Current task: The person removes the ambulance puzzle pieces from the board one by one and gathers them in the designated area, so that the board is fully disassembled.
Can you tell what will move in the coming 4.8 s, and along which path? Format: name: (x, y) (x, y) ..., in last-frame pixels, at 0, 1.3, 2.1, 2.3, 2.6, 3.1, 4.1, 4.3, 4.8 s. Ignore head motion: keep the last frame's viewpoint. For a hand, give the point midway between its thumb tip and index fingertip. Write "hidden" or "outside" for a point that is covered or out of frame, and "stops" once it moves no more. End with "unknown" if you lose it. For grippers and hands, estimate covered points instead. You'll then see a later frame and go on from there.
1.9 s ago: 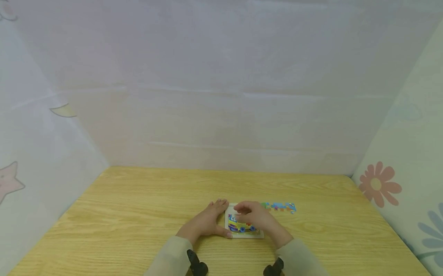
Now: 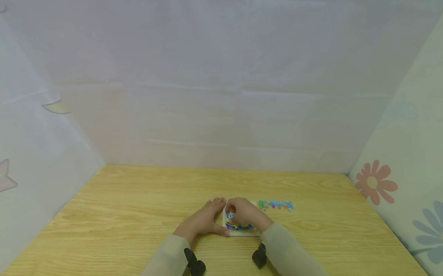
puzzle piece with ambulance windshield: (230, 216) (230, 216) (230, 216) (229, 216) (230, 214) (235, 213) (249, 212) (253, 212) (261, 212)
right hand: (223, 219) (224, 218) (223, 214) (223, 211) (224, 209) (229, 207) (244, 206) (247, 207) (255, 207)

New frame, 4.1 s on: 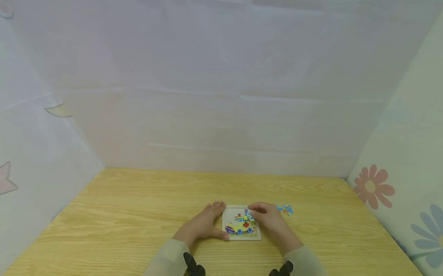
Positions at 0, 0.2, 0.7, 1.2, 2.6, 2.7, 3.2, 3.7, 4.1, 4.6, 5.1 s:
puzzle piece with ambulance windshield: (248, 215) (252, 215) (260, 215) (265, 219) (265, 221) (265, 221) (266, 222) (266, 222) hidden hidden hidden
right hand: (243, 210) (247, 211) (254, 210) (259, 214) (261, 218) (261, 217) (258, 206) (248, 206) (241, 209) (236, 214) (233, 219)

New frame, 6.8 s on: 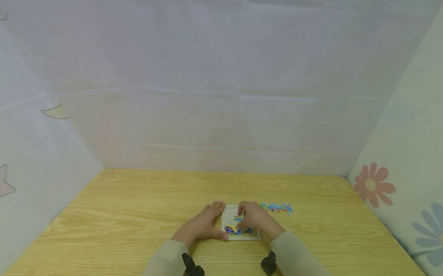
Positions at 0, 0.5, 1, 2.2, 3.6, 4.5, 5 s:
puzzle piece with ambulance roof and window: (239, 219) (240, 219) (240, 219) (244, 217) (263, 217) (276, 219) (278, 221)
right hand: (232, 223) (232, 222) (233, 221) (236, 216) (259, 214) (271, 216) (274, 218)

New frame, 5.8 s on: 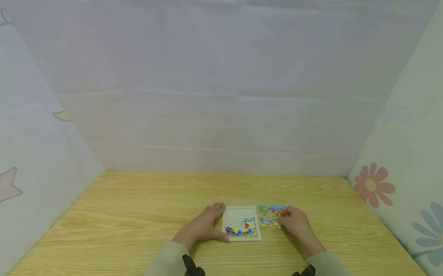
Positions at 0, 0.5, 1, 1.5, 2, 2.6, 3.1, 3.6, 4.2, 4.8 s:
right hand: (275, 219) (274, 214) (267, 211) (258, 213) (250, 213) (243, 217) (242, 220) (240, 221) stops

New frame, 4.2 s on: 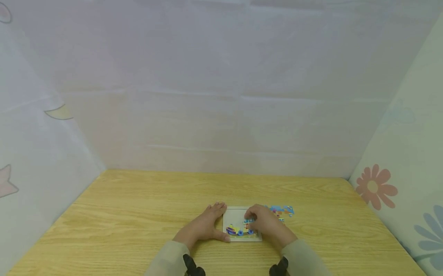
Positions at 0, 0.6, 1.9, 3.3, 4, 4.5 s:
puzzle piece with red cross: (249, 222) (248, 223) (249, 222) (258, 221) (273, 220) (283, 221)
right hand: (240, 224) (240, 224) (241, 223) (250, 215) (266, 214) (275, 214)

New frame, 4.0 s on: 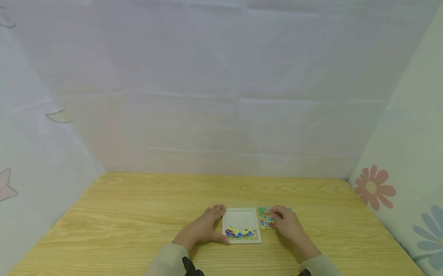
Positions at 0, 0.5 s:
puzzle piece with red cross: (272, 222) (283, 222)
right hand: (265, 215) (274, 216)

